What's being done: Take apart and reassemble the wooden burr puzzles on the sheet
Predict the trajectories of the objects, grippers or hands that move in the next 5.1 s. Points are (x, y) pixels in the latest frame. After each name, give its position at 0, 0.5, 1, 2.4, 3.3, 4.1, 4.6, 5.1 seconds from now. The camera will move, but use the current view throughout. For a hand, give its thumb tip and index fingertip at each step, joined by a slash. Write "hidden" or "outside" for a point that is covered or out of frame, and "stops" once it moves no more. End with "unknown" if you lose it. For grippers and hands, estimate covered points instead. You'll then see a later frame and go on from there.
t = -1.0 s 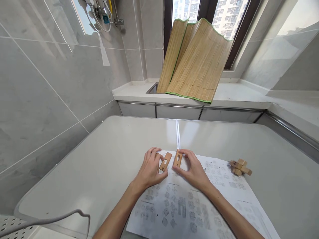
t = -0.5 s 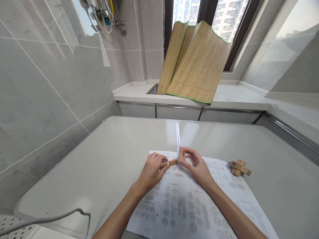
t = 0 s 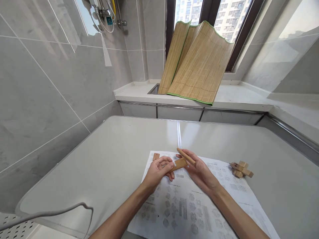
flat notched brown wooden slat: (178, 164) (175, 163) (173, 164) (175, 167) (173, 167) (175, 158) (174, 159) (167, 177)
flat brown wooden slat with slot: (186, 157) (182, 161) (182, 163) (178, 168) (178, 167) (180, 160) (180, 160) (173, 174)
flat notched brown wooden slat: (157, 157) (157, 157) (157, 157) (157, 157) (157, 157) (157, 157) (156, 154) (162, 167)
left hand: (175, 163)/(173, 164) (172, 162)/(172, 162) (170, 161)/(171, 165) (176, 163)/(175, 164) (175, 163)/(175, 163) (160, 160)/(155, 157) (156, 156)/(153, 165) (155, 151)/(159, 161)
right hand: (197, 161)/(184, 151) (186, 174)/(181, 151) (183, 180)/(181, 152) (179, 183)/(176, 155) (181, 164)/(179, 166) (184, 161)/(183, 163) (183, 162)/(182, 164) (178, 172)/(175, 174)

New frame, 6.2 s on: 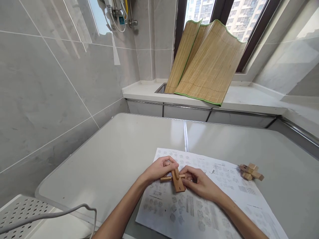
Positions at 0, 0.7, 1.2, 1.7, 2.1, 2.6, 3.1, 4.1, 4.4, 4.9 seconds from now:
flat notched brown wooden slat: (169, 178) (169, 179) (187, 158) (187, 157) (185, 157) (179, 160) (181, 162) (183, 155) (212, 149) (230, 153)
flat brown wooden slat with slot: (177, 173) (176, 174) (184, 161) (184, 157) (184, 157) (178, 160) (179, 160) (184, 155) (213, 147) (232, 153)
flat notched brown wooden slat: (178, 182) (177, 183) (177, 159) (178, 155) (177, 154) (173, 156) (173, 157) (182, 153) (212, 147) (229, 152)
left hand: (181, 165)/(176, 169) (180, 165)/(177, 169) (170, 151)/(179, 161) (181, 166)/(186, 159) (180, 166)/(185, 164) (185, 164)/(179, 151) (185, 167)/(181, 154) (174, 151)/(171, 146) (173, 151)/(171, 149) (175, 153)/(173, 152)
right hand: (179, 180)/(179, 181) (180, 180)/(180, 183) (189, 164)/(188, 167) (188, 162)/(187, 167) (186, 161)/(186, 167) (181, 166)/(182, 171) (183, 164)/(184, 168) (187, 159)/(179, 164) (209, 148)/(204, 151) (224, 150)/(221, 154)

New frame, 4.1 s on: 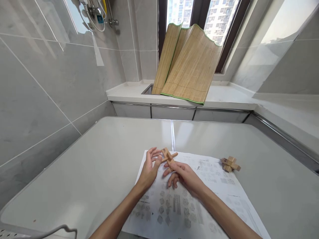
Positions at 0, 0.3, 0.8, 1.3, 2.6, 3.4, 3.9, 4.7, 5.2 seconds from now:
flat notched brown wooden slat: (168, 158) (195, 148) (212, 151) (214, 156) stops
flat brown wooden slat with slot: (170, 157) (197, 146) (214, 150) (212, 155) stops
flat notched brown wooden slat: (167, 155) (195, 147) (211, 150) (214, 155) stops
pale notched wooden block: (229, 165) (229, 165) (229, 165) (229, 165) (229, 165) (226, 165) (214, 181) (156, 168) (156, 168)
left hand: (159, 155)/(158, 149) (159, 154)/(158, 152) (161, 157)/(160, 155) (161, 158)/(161, 158) (143, 155)/(144, 152) (144, 156)/(145, 154) (148, 158)/(150, 157) (164, 178)/(165, 160) (166, 179)/(164, 160)
right hand: (171, 161)/(165, 167) (193, 148)/(189, 151) (207, 148)/(204, 152) (192, 150)/(193, 154) (238, 172)/(238, 180) (231, 166)/(231, 176) (222, 179)/(222, 193) (167, 168)/(164, 177) (161, 174)/(164, 173)

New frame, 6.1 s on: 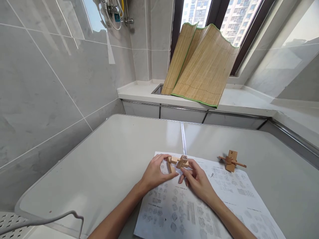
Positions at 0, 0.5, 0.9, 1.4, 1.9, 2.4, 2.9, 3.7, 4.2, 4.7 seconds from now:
pale notched wooden block: (169, 165) (163, 161) (163, 161) (163, 161) (163, 161) (163, 161) (163, 161) (169, 164) (170, 168) (166, 167)
pale notched wooden block: (176, 161) (177, 162) (176, 163) (174, 162) (173, 163) (164, 151) (156, 154) hidden hidden hidden
pale wooden block with stamped end: (182, 161) (182, 162) (181, 163) (180, 166) (183, 171) (184, 162) (186, 163) (181, 166) (174, 167) (171, 166)
left hand: (176, 174)/(173, 159) (169, 167)/(167, 152) (174, 166)/(175, 163) (174, 164)/(176, 163) (176, 166)/(180, 166) (163, 155)/(161, 156) (155, 157)/(154, 159) (174, 176)/(171, 158) (177, 180)/(174, 158) (172, 175)/(176, 159)
right hand: (182, 168)/(180, 163) (182, 168)/(179, 165) (181, 169)/(179, 166) (181, 171)/(176, 174) (186, 176)/(179, 181) (183, 168)/(179, 172) (186, 167)/(185, 168) (182, 171)/(181, 163) (180, 176)/(174, 166) (179, 179)/(171, 167)

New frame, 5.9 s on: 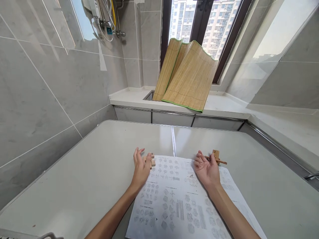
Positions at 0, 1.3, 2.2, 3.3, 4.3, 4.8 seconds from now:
flat notched brown wooden slat: (217, 160) (171, 170) (165, 166) (165, 165) (166, 171) (166, 170)
flat brown wooden slat with slot: (214, 158) (170, 170) (166, 164) (167, 164) (169, 168) (169, 167)
flat notched brown wooden slat: (216, 155) (170, 166) (163, 168) (163, 167) (169, 175) (167, 177)
left hand: (147, 155)/(145, 150) (169, 179)/(170, 160) (167, 171)/(168, 161) (167, 175)/(166, 157) (174, 188)/(169, 160) unknown
right hand: (212, 151)/(202, 153) (168, 180)/(175, 198) (170, 173)/(174, 190) (172, 171)/(169, 172) (176, 166)/(182, 180) (176, 170)/(181, 183)

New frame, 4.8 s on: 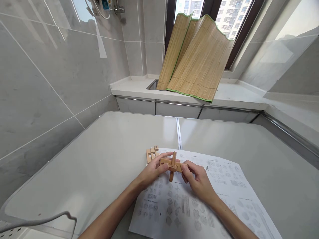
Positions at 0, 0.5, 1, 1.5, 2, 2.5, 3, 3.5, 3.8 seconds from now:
flat notched brown wooden slat: (171, 165) (169, 164) (171, 164) (171, 164) (165, 153) (169, 158) (173, 159) (172, 160) (174, 162)
flat brown wooden slat with slot: (173, 161) (173, 160) (177, 161) (184, 164) (178, 164) (174, 173) hidden hidden hidden
right hand: (182, 165)/(187, 178) (182, 166)/(187, 177) (187, 157)/(174, 156) (187, 157)/(179, 156) (177, 175)/(181, 153) (179, 164)/(178, 159) (182, 161)/(180, 164) (181, 162)/(180, 165) (179, 163)/(178, 166)

